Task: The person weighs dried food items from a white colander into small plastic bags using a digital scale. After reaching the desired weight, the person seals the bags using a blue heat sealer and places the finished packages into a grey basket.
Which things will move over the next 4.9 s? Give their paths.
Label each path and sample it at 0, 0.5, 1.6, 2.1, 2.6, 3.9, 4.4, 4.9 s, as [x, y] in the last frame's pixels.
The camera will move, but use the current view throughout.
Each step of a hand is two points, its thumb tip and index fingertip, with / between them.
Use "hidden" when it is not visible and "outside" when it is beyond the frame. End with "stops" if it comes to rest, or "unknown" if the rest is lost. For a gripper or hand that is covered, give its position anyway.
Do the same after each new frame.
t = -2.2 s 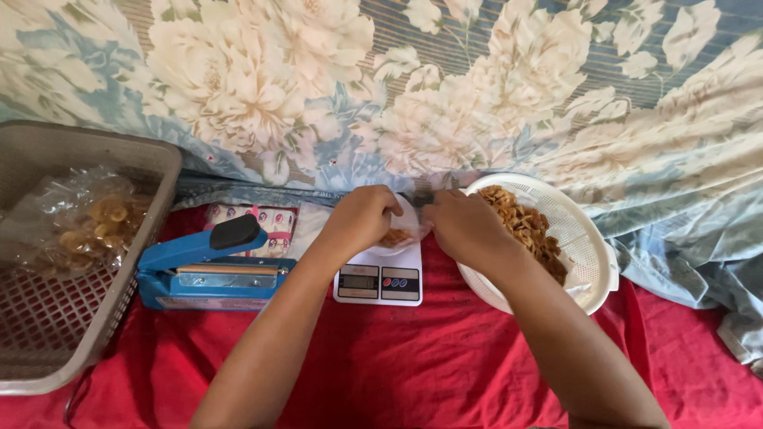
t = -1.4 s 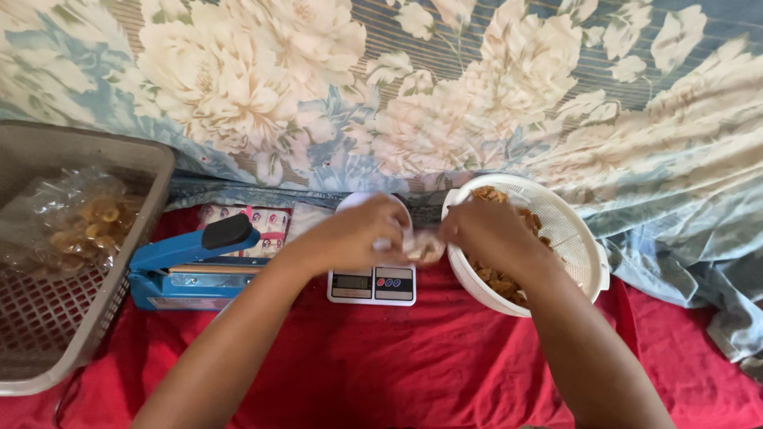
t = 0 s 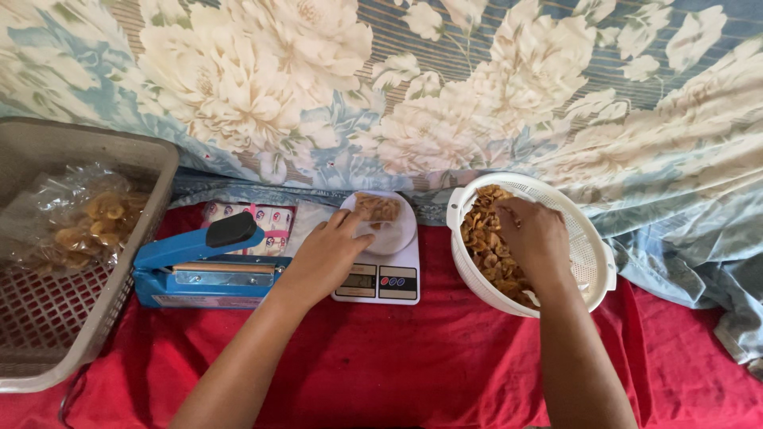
small clear bag of dried chips: [379, 214] [379, 214] [400, 173] [418, 169] [398, 168] [395, 189] [407, 188] [384, 194]
left hand: [346, 254]/[369, 238] [346, 256]/[371, 240] [384, 187]/[376, 173] [401, 158]/[412, 169] [382, 143]/[393, 143] [383, 150]/[396, 159] [384, 154]/[392, 154] [378, 155]/[386, 158]
right hand: [503, 210]/[502, 203] [521, 204]/[512, 199] [438, 183]/[428, 163] [459, 158]/[459, 138] [449, 158]/[440, 158] [432, 166]/[425, 162] [446, 162]/[434, 161] [429, 175]/[419, 167]

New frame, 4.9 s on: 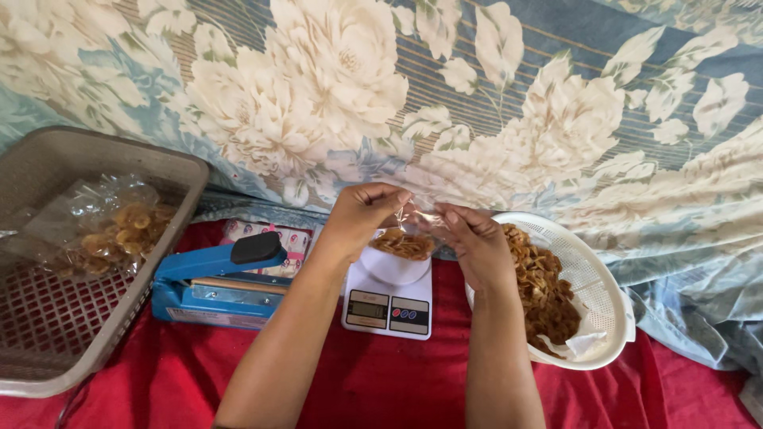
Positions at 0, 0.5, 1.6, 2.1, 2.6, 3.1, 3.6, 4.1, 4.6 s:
small clear bag of dried chips: [408, 231] [413, 232] [234, 298] [229, 295] [231, 300] [216, 299] [228, 296] stops
left hand: [405, 194]/[412, 197] [399, 191]/[403, 184] [243, 313]/[221, 291] [230, 312]/[208, 299] [230, 310]/[205, 301] [237, 314]/[201, 298] [244, 316]/[200, 299] [243, 316]/[190, 300] [244, 318]/[188, 305]
right hand: [452, 216]/[443, 208] [444, 209]/[430, 205] [258, 307]/[230, 303] [266, 325]/[234, 303] [272, 326]/[244, 307] [242, 321]/[212, 286] [280, 236]/[263, 221] [243, 286]/[227, 263] [245, 286]/[230, 266]

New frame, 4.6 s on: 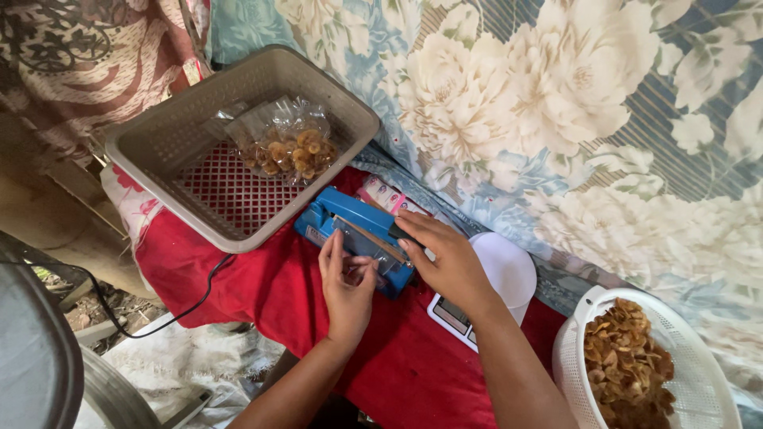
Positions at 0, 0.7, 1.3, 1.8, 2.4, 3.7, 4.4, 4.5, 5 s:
small clear bag of dried chips: [372, 236] [371, 237] [371, 237] [373, 235] [372, 235] [370, 245] [366, 249] stops
left hand: [374, 264]/[340, 229] [371, 261]/[336, 228] [370, 262]/[349, 234] [374, 258]/[359, 237] [372, 259]/[357, 234] [375, 259]/[355, 235] [372, 258]/[345, 235] stops
right hand: [402, 244]/[397, 220] [404, 257]/[400, 230] [404, 257]/[401, 234] [408, 256]/[402, 236] [407, 256]/[401, 236] [402, 242]/[394, 218] [397, 261]/[393, 236] stops

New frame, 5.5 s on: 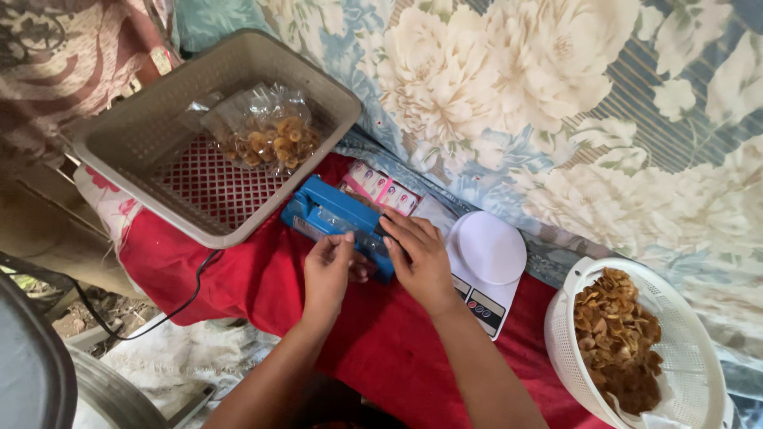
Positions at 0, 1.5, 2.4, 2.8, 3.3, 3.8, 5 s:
small clear bag of dried chips: [354, 226] [375, 229] [484, 276] [482, 280] [392, 172] [266, 123] [259, 167]
left hand: [348, 236]/[354, 242] [382, 230]/[388, 239] [492, 280]/[499, 272] [489, 281]/[495, 269] [372, 144]/[383, 143] [236, 89]/[235, 87] [419, 253]/[433, 238]
right hand: [386, 240]/[382, 219] [400, 225]/[399, 196] [500, 284]/[492, 266] [497, 288]/[488, 272] [452, 286]/[449, 272] [460, 215]/[456, 205] [426, 242]/[423, 231]

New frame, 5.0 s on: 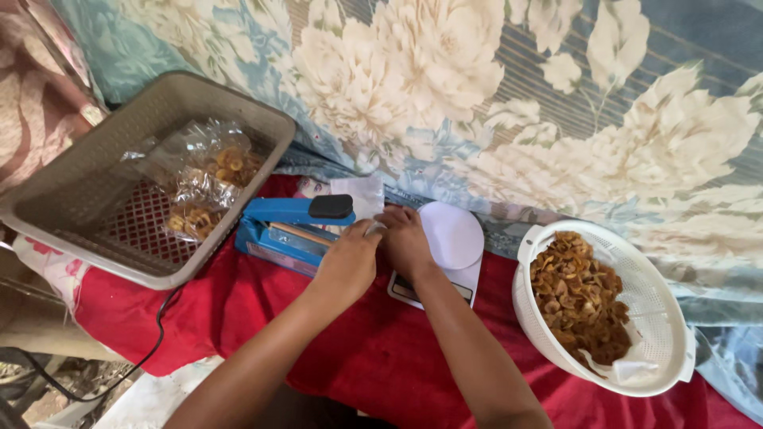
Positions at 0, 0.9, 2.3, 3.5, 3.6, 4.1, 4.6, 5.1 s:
small empty clear plastic bag: [374, 228] [463, 238] [534, 249] [540, 254] [540, 256] [533, 250] [528, 243] [528, 251]
left hand: [368, 250]/[379, 234] [455, 241]/[458, 242] [520, 250]/[535, 235] [528, 257]/[538, 234] [530, 257]/[540, 235] [525, 257]/[532, 232] [510, 249]/[519, 228] [510, 256]/[520, 233]
right hand: [379, 240]/[374, 231] [500, 257]/[511, 249] [585, 294]/[585, 276] [598, 316]/[632, 308] [582, 322]/[623, 303] [631, 276]/[634, 264] [615, 280]/[612, 266] [586, 290]/[591, 289]

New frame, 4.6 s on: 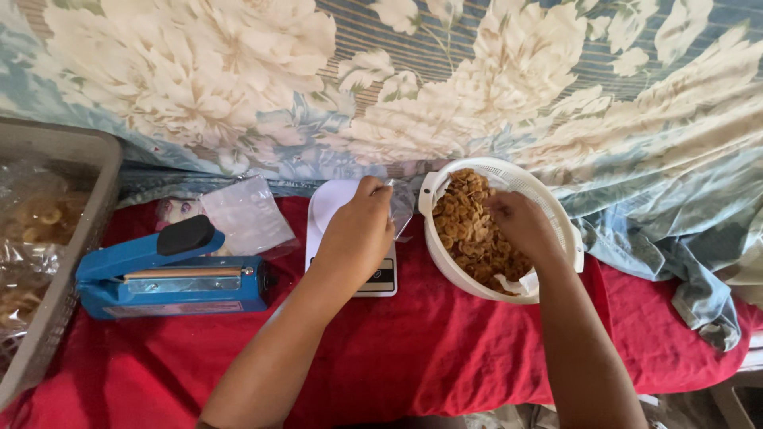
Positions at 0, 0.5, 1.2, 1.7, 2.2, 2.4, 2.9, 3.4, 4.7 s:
small empty clear plastic bag: [401, 206] [404, 214] [404, 218] [402, 221] [407, 221] [402, 212] [400, 211] [402, 222] [403, 213]
left hand: [386, 218]/[389, 193] [389, 225]/[392, 199] [391, 229]/[389, 208] [390, 231]/[391, 214] [405, 230]/[400, 214] [394, 224]/[395, 198] [390, 223]/[393, 198] [393, 226]/[395, 210] [389, 223]/[391, 197]
right hand: [489, 210]/[484, 198] [468, 228]/[473, 225] [459, 227]/[457, 220] [462, 218]/[454, 205] [422, 210]/[415, 199] [422, 205]/[412, 190] [452, 202]/[446, 195] [450, 198]/[442, 187] [455, 231]/[452, 224]

